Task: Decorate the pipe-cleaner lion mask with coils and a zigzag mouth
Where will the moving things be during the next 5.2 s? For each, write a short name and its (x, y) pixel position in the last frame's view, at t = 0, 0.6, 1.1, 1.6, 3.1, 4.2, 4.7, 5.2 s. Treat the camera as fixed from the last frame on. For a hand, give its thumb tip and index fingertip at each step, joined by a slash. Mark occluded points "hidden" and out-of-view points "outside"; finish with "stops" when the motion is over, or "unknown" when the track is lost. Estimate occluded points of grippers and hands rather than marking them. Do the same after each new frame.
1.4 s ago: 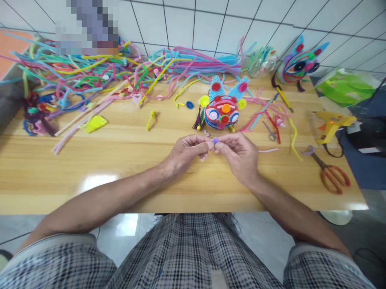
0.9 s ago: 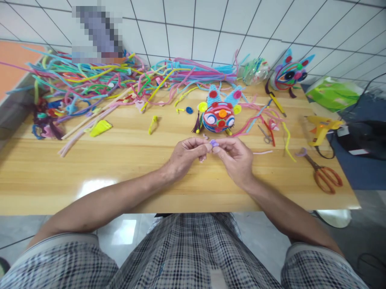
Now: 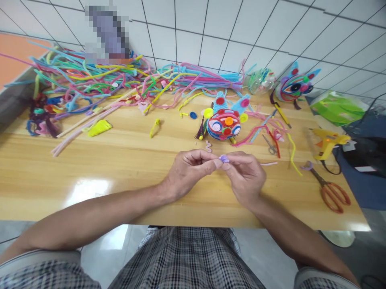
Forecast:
purple pipe-cleaner coil: (224, 160) (220, 159) (220, 169) (220, 167) (220, 167) (221, 167) (220, 165) (239, 132)
left hand: (231, 167)/(221, 165) (224, 162)/(216, 164) (225, 170)/(215, 171) (224, 169)/(214, 172) (219, 168)/(217, 172) (225, 171)/(216, 170) (223, 168)/(218, 170) (252, 137)/(230, 142)
right hand: (221, 163)/(226, 160) (219, 164)/(220, 159) (273, 154)/(271, 154) (269, 144)/(268, 144) (218, 169)/(218, 163) (220, 170)/(223, 168) (220, 170)/(223, 168) (234, 139)/(238, 136)

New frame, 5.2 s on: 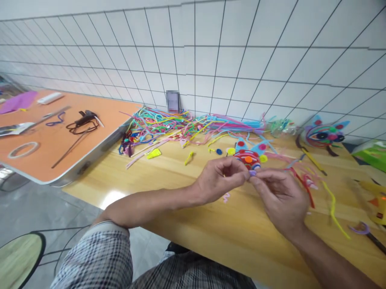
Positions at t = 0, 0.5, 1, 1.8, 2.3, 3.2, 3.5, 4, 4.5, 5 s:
purple pipe-cleaner coil: (253, 173) (261, 158) (261, 159) (258, 160) (252, 151) (235, 127) (238, 131) (251, 151) (258, 159) (246, 192)
left hand: (258, 178)/(246, 178) (271, 162)/(254, 163) (265, 164)/(253, 164) (268, 164)/(253, 165) (260, 154)/(244, 154) (241, 125)/(226, 131) (246, 128)/(228, 134) (258, 152)/(242, 153) (260, 161)/(249, 161) (254, 197)/(240, 193)
right hand: (250, 177)/(253, 176) (260, 161)/(262, 163) (258, 164)/(262, 164) (256, 164)/(258, 163) (276, 155)/(280, 151) (368, 130)/(359, 141) (338, 136)/(329, 147) (280, 152)/(283, 156) (316, 169)/(316, 174) (301, 193)/(298, 192)

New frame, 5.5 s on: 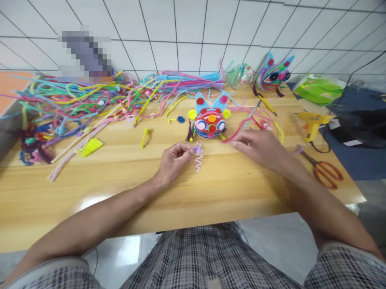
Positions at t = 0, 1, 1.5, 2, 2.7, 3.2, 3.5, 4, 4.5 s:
purple pipe-cleaner coil: (197, 150) (195, 149) (200, 153) (202, 163) (199, 152) (197, 151) (205, 151) (214, 153) (215, 151)
pink zigzag pipe cleaner: (198, 158) (202, 164) (204, 165) stops
small silver scissors: (260, 136) (260, 136) (260, 136) (260, 136) (254, 138) (251, 141) (258, 143) stops
left hand: (199, 149)/(192, 153) (200, 149)/(190, 153) (202, 154)/(195, 157) (198, 163)/(198, 166) (201, 154)/(194, 156) (201, 151)/(194, 154) (208, 152)/(200, 154) (217, 157)/(209, 158) (219, 155)/(212, 156)
right hand: (232, 142)/(233, 145) (205, 167)/(204, 167) (211, 153)/(212, 154) (276, 126)/(276, 127) (259, 141)/(261, 142) (255, 142)/(257, 142) (221, 154)/(222, 149) (210, 157)/(217, 159) (215, 154)/(218, 155)

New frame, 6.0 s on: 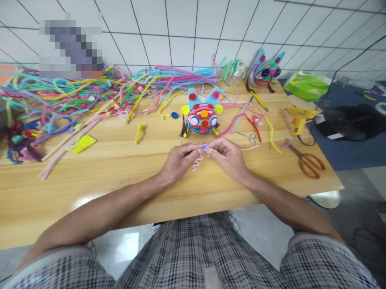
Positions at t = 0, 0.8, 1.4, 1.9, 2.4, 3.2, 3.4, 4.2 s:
purple pipe-cleaner coil: (204, 148) (206, 149) (205, 149) (204, 149) (206, 153) (212, 169) stops
yellow hot glue gun: (301, 117) (301, 117) (301, 117) (301, 117) (303, 116) (249, 162) (244, 165) (236, 168)
left hand: (207, 150)/(207, 152) (211, 156)/(206, 154) (212, 155)/(203, 157) (211, 154)/(202, 154) (199, 155)/(202, 155) (207, 170)/(213, 166) (207, 170)/(212, 168) (209, 170)/(212, 169)
right hand: (204, 150)/(208, 150) (207, 150)/(209, 147) (204, 152)/(206, 150) (211, 154)/(212, 149) (292, 126)/(308, 122) (250, 170)/(253, 171) (246, 172)/(252, 176) (245, 175)/(239, 173)

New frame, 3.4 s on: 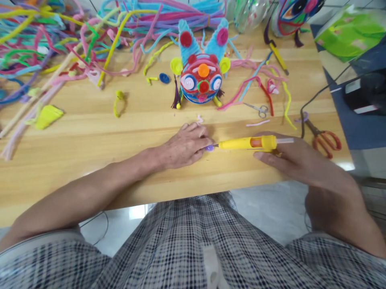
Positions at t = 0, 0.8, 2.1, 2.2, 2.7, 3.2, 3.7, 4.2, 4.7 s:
yellow hot glue gun: (253, 144) (244, 148) (242, 149) (242, 149) (242, 149) (245, 150) (345, 88) (334, 92) (334, 92)
right hand: (253, 153)/(258, 157) (250, 155)/(243, 153) (249, 156)/(240, 153) (249, 156)/(240, 152) (249, 156)/(241, 152) (250, 160)/(244, 157) (323, 104)/(328, 100) (261, 134)/(270, 119) (213, 154)/(210, 147)

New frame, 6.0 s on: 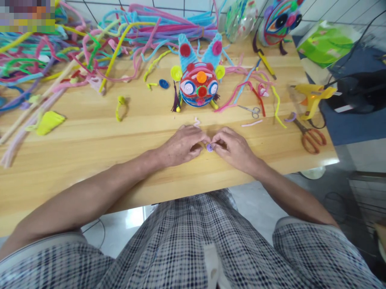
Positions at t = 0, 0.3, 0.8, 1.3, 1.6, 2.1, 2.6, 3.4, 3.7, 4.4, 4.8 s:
purple pipe-cleaner coil: (210, 147) (212, 143) (208, 132) (208, 130) (207, 132) (207, 135) (208, 134) (208, 126) (207, 132) stops
left hand: (200, 145)/(208, 145) (202, 144)/(204, 141) (211, 133)/(202, 140) (210, 133)/(203, 141) (210, 133)/(199, 141) (211, 134)/(200, 142) (211, 132)/(201, 140) (210, 128)/(204, 139) (207, 129)/(202, 123) (210, 134)/(203, 133) (211, 137)/(205, 136)
right hand: (213, 145)/(213, 147) (215, 140)/(214, 142) (211, 136)/(214, 130) (208, 130)/(208, 129) (208, 133)/(207, 132) (208, 135)/(207, 129) (208, 134)/(205, 130) (205, 130)/(209, 131) (201, 136)/(210, 136) (207, 130)/(214, 130) (209, 132)/(214, 129)

